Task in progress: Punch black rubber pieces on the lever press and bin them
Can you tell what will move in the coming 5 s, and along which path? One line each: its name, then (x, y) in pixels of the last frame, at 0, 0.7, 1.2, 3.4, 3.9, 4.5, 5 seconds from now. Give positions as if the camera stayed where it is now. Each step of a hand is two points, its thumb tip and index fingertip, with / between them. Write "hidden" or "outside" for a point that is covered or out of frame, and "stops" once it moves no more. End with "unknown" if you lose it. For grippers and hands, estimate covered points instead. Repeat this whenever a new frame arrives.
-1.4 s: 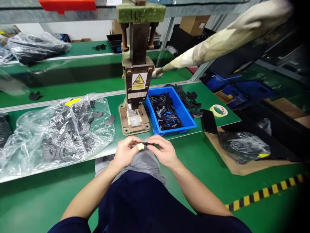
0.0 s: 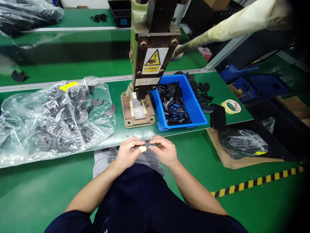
tape-wrapped press lever: (232, 25) (232, 25) (232, 25) hidden (188, 99) (187, 98) (186, 97)
slim black plastic clip: (147, 144) (150, 142) (146, 145) (136, 103) stops
left hand: (145, 148)/(146, 144) (143, 146)/(148, 138) (141, 151)/(144, 149) (127, 109)/(136, 106) (127, 110)/(137, 106) (98, 106)/(99, 105) (110, 114)/(112, 110)

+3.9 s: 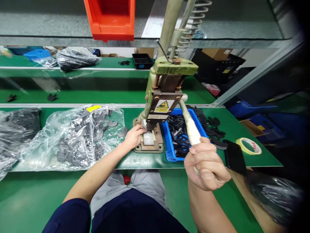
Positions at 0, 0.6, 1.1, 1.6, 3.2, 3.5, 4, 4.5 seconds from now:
tape-wrapped press lever: (195, 136) (197, 137) (198, 137) (200, 136) (204, 132) (202, 134) (194, 135) (193, 136)
curved black rubber piece: (123, 133) (123, 133) (127, 133) (135, 130) hidden (143, 130) (140, 132) (140, 132)
curved black rubber piece: (113, 124) (113, 124) (113, 124) (113, 124) (113, 124) (113, 124) (113, 124) (121, 135)
left hand: (138, 134)/(147, 132) (113, 127)/(115, 126) (123, 136)/(125, 132) (139, 134)/(135, 130) unknown
right hand: (199, 166)/(196, 171) (201, 169)/(198, 171) (200, 168)/(197, 171) (203, 169)/(197, 171) (208, 170)/(199, 173) (205, 170)/(199, 172) (200, 168)/(199, 172) (199, 167)/(199, 171)

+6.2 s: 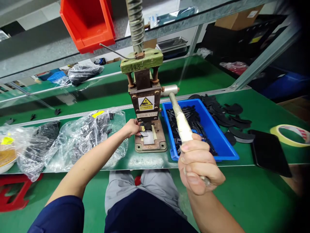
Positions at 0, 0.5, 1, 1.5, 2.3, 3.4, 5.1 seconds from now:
tape-wrapped press lever: (185, 129) (187, 129) (187, 131) (242, 68) (245, 67) stops
curved black rubber piece: (140, 134) (144, 133) (144, 134) (139, 135) (132, 173) (119, 156) (73, 107)
curved black rubber piece: (141, 126) (144, 130) (141, 130) (134, 135) (115, 180) (110, 157) (73, 107)
left hand: (144, 130)/(142, 126) (145, 131)/(146, 127) (141, 131)/(139, 128) (141, 134)/(136, 130) (130, 175)/(138, 171) (114, 159)/(119, 159) (83, 109)/(80, 108)
right hand: (188, 170)/(185, 172) (190, 171)/(189, 173) (187, 170)/(186, 172) (198, 128)/(235, 73) (136, 175)/(136, 177) (141, 157)/(141, 159) (138, 162)/(138, 163)

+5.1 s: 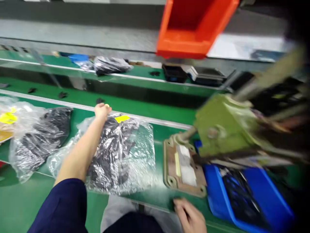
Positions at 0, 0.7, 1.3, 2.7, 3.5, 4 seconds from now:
curved black rubber piece: (100, 102) (109, 114) stops
curved black rubber piece: (100, 101) (110, 113) stops
slim black plastic clip: hidden (264, 198) outside outside outside outside
left hand: (109, 106)/(106, 104) (160, 166)/(154, 156) (171, 179)/(164, 170) outside outside (199, 221)/(205, 224)
right hand: (177, 208)/(173, 207) (231, 181)/(231, 178) (253, 208)/(241, 198) outside outside outside

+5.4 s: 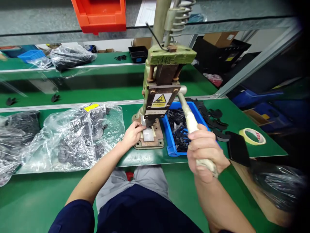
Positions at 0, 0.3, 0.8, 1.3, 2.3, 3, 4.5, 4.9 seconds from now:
curved black rubber piece: hidden hidden hidden hidden (124, 118) (136, 122) (139, 125) (140, 129)
bunch of black rubber pieces: (94, 128) (94, 128) (94, 133) (105, 122) (106, 127) stops
left hand: (138, 131)/(146, 128) (135, 132)/(140, 128) (95, 134)/(92, 130) (105, 133)/(101, 124) (121, 121)/(128, 118) (137, 126)/(134, 121) (144, 128)/(141, 127) (133, 124)/(130, 127)
right hand: (208, 171)/(198, 159) (200, 165)/(195, 162) (203, 166)/(198, 159) (199, 164)/(197, 161) stops

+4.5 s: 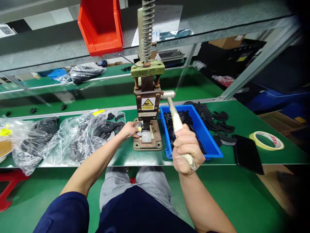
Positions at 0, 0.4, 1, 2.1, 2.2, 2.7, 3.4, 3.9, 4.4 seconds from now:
tape-wrapped press lever: hidden hidden (179, 128) (179, 128) (179, 127) (179, 126) (178, 128) (206, 98) (219, 81)
curved black rubber piece: (139, 128) (140, 132) (140, 132) (140, 132) (140, 132) (142, 134) (142, 133) (138, 136) (133, 144)
curved black rubber piece: (119, 116) (119, 116) (120, 117) (142, 125) (142, 126) (142, 126) (141, 127) (136, 133) (132, 143)
left hand: (143, 131)/(140, 130) (133, 127)/(131, 129) (119, 120)/(120, 119) (143, 129)/(139, 127) (142, 129)/(139, 127) (143, 131)/(142, 128) (143, 130)/(140, 129) (142, 134)/(136, 132) (132, 149)/(132, 144)

